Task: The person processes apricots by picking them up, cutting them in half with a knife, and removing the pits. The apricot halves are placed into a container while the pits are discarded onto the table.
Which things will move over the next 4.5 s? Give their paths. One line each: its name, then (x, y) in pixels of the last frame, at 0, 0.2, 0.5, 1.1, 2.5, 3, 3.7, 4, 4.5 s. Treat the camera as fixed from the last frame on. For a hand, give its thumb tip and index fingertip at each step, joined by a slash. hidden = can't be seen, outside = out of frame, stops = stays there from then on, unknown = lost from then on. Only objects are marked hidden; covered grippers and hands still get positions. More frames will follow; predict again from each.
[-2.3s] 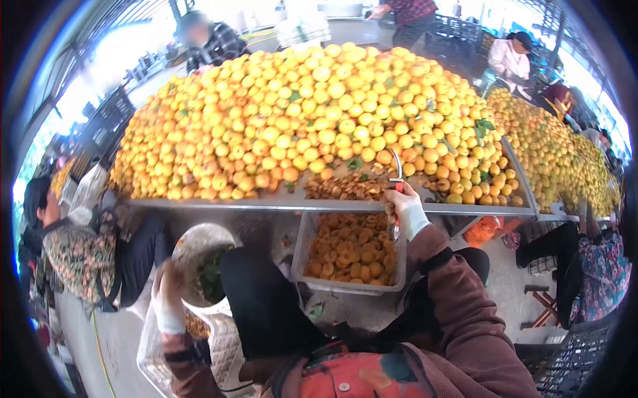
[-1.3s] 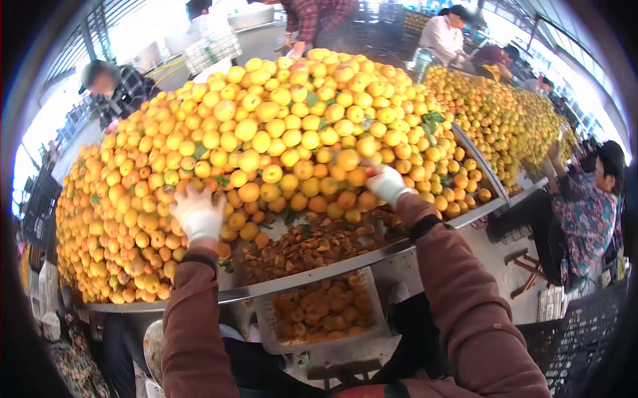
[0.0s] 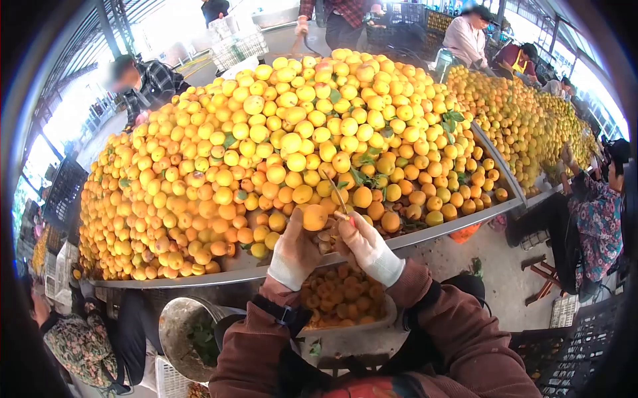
red-handled curved pitting knife: (340, 205) (330, 210) (331, 205) (333, 206) (320, 222) (320, 221) (314, 228) (331, 195) (307, 227)
yellow-orange apricot: (315, 217) (310, 216) (315, 218) (318, 218) (307, 208) (304, 206) (300, 213) (317, 221) hidden
left hand: (311, 221)/(325, 211) (320, 236)/(309, 211) (323, 237)/(317, 212) (307, 221)/(316, 207) (306, 213)/(315, 203) (297, 208)/(294, 188) (312, 225)/(301, 207) (298, 217)/(311, 212) (303, 231)/(317, 224)
right hand: (346, 222)/(337, 229) (342, 221)/(329, 232) (339, 220)/(329, 230) (330, 222)/(332, 225) (316, 234)/(329, 227) (314, 229)/(325, 225) (309, 237)/(324, 229) (325, 208)/(334, 211) (306, 232)/(316, 228)

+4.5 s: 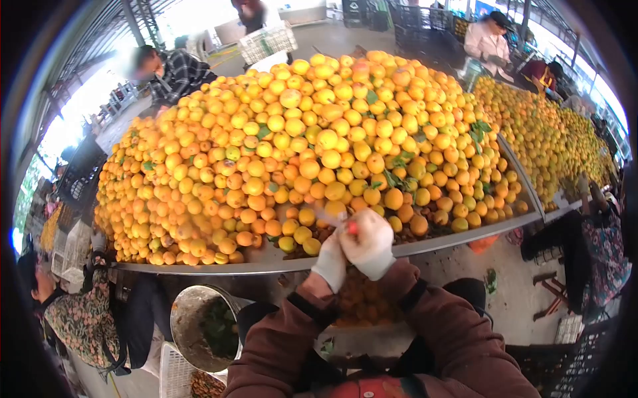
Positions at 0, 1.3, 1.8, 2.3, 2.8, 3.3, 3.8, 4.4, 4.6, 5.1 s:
red-handled curved pitting knife: (344, 224) (401, 201) (376, 194) (397, 192) (367, 212) (367, 217) (366, 230) (355, 233) stops
yellow-orange apricot: hidden (358, 246) (348, 233) (337, 220) hidden hidden hidden hidden hidden hidden
yellow apricot: hidden hidden hidden hidden (354, 229) (347, 221) (353, 221) (342, 215) stops
left hand: (336, 228)/(351, 222) (366, 249)/(352, 223) (350, 222)/(354, 221) (342, 221)/(343, 212) (347, 230)/(360, 224) (344, 232)/(355, 217) (346, 227)/(355, 215) (325, 211)/(353, 212) (336, 220)/(344, 216) (335, 214)/(341, 207)
right hand: (343, 229)/(354, 225) (375, 192)/(380, 209) (354, 186)/(354, 193) (392, 202)/(404, 188) (364, 225)/(359, 221) (373, 231)/(365, 236) (365, 243)/(367, 244) (352, 243)/(362, 240) stops

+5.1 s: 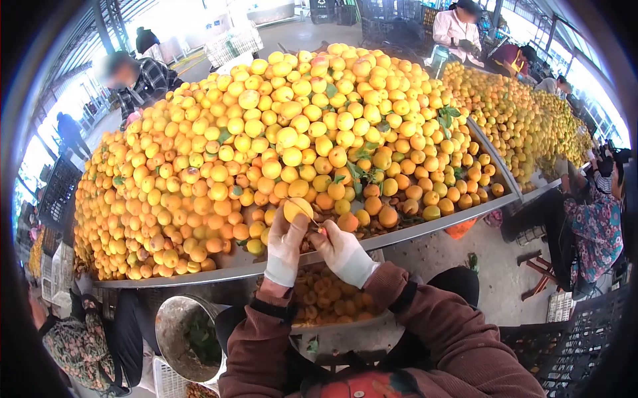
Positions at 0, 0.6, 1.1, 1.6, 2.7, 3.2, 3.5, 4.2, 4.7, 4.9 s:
red-handled curved pitting knife: (317, 226) (315, 232) (321, 199) (313, 225) (373, 186) (373, 170) (352, 206) (346, 206) (343, 212) (343, 214)
yellow apricot: (298, 211) (300, 217) (321, 234) (310, 250) (321, 238) (304, 218) (286, 209) hidden hidden hidden
deep orange apricot: (347, 223) (347, 223) hidden hidden hidden hidden (344, 225) (327, 229) stops
left hand: (291, 213)/(300, 205) (284, 213)/(309, 212) (304, 223)/(309, 210) (311, 243)/(317, 230) (312, 225)/(321, 226) (304, 215)/(301, 206) (297, 204)/(288, 199) (324, 228)/(325, 213) (305, 234)/(321, 209) (310, 227)/(327, 208)
right hand: (313, 237)/(324, 235) (308, 241)/(321, 238) (320, 214)/(330, 217) (313, 233)/(319, 231) (353, 178)/(359, 199) (356, 160)/(357, 182) (339, 217)/(354, 208) (339, 215)/(342, 222) (346, 223)/(337, 232) (344, 226)/(339, 234)

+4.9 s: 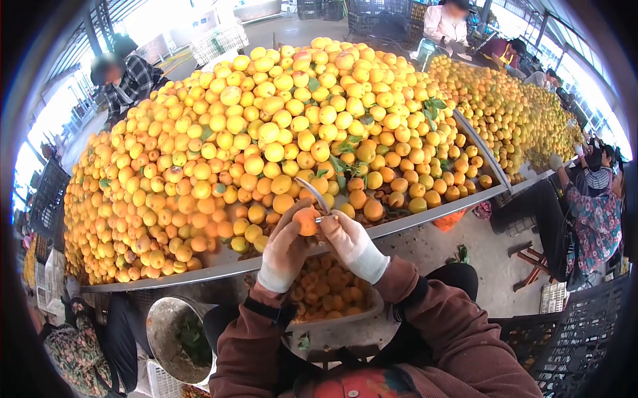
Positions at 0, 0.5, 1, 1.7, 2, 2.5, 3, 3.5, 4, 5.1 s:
red-handled curved pitting knife: (324, 208) (320, 213) (307, 222) (309, 218) (299, 224) (301, 225) (317, 213) (291, 230) (319, 204) (310, 205)
deep orange apricot: (306, 221) (305, 223) (287, 216) (297, 210) (286, 210) (293, 213) (274, 218) (287, 232) (300, 245) (296, 228)
left hand: (291, 222)/(308, 202) (299, 227)/(305, 205) (274, 225)/(287, 198) (292, 214)/(285, 194) (285, 216)/(286, 206) (284, 214)/(294, 205) (264, 214)/(287, 205) (287, 234)/(299, 226) (284, 244)/(296, 236) (283, 226)/(290, 213)
right hand: (325, 221)/(321, 229) (317, 224)/(325, 224) (307, 236)/(313, 235) (307, 234)/(316, 228) (300, 236)/(313, 230) (300, 237)/(312, 228) (306, 226)/(319, 218) (298, 240)/(312, 233) (305, 212)/(306, 217) (304, 216)/(302, 219)

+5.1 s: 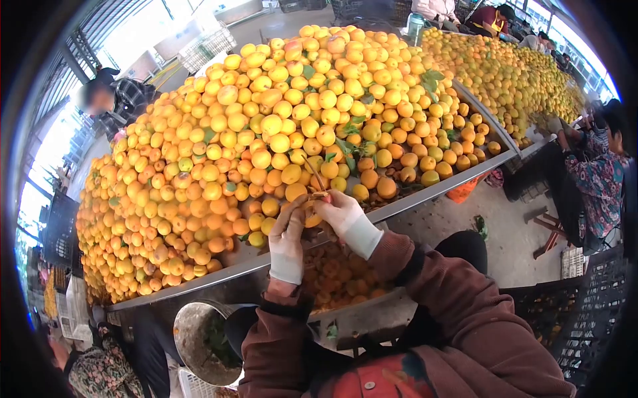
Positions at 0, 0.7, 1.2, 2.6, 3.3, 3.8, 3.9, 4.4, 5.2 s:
red-handled curved pitting knife: (322, 189) (333, 211) (388, 166) (321, 228) (315, 222) (310, 210) (309, 212) (310, 218) (319, 186)
deep orange apricot: (311, 214) (330, 244) hidden hidden hidden hidden hidden hidden hidden
golden apricot: hidden hidden hidden (300, 230) (299, 214) (292, 206) (290, 204) (292, 208) (315, 217)
left hand: (298, 213)/(303, 199) (292, 200)/(285, 185) (331, 217)/(335, 207) (289, 231)/(309, 213) (295, 216)/(294, 200) (283, 207)/(295, 197) (277, 205)/(293, 192) (279, 206)/(293, 194) (291, 205)/(309, 193)
right hand: (317, 201)/(316, 204) (328, 221)/(334, 213) (380, 174)/(388, 167) (328, 241)/(333, 240) (316, 237)/(322, 228) (308, 224)/(315, 216) (307, 225)/(317, 220) (305, 230)/(314, 223) (313, 199)/(325, 199)

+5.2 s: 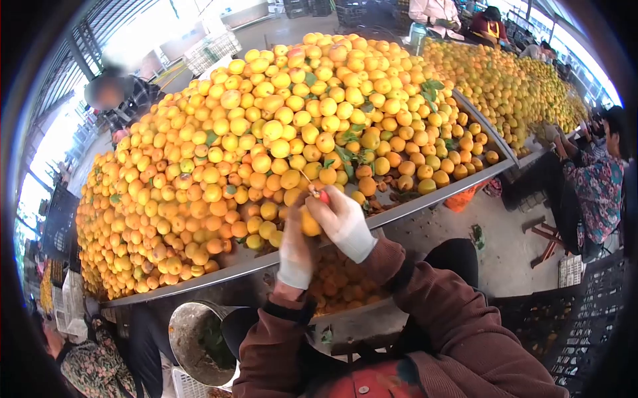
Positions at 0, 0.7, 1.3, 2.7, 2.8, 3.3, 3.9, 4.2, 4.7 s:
red-handled curved pitting knife: (316, 191) (299, 234) (324, 192) (348, 169) (338, 173) (368, 140) (354, 190) (352, 177) (322, 212)
golden apricot: (311, 221) (314, 231) (317, 238) (317, 241) (318, 245) (290, 214) (291, 227) hidden hidden
left hand: (288, 209)/(306, 197) (305, 233)/(316, 223) (332, 242)/(309, 220) (300, 221)/(307, 215) (305, 222)/(310, 215) (295, 207)/(288, 193) (284, 208)/(290, 202) (336, 246)/(335, 243) (287, 217)/(299, 203)
right hand: (310, 203)/(321, 204) (307, 232)/(314, 225) (317, 200)/(319, 204) (325, 171)/(332, 190) (316, 172)/(325, 192) (351, 144)/(352, 159) (353, 202)/(364, 192) (340, 200)/(340, 186) (320, 221)/(324, 213)

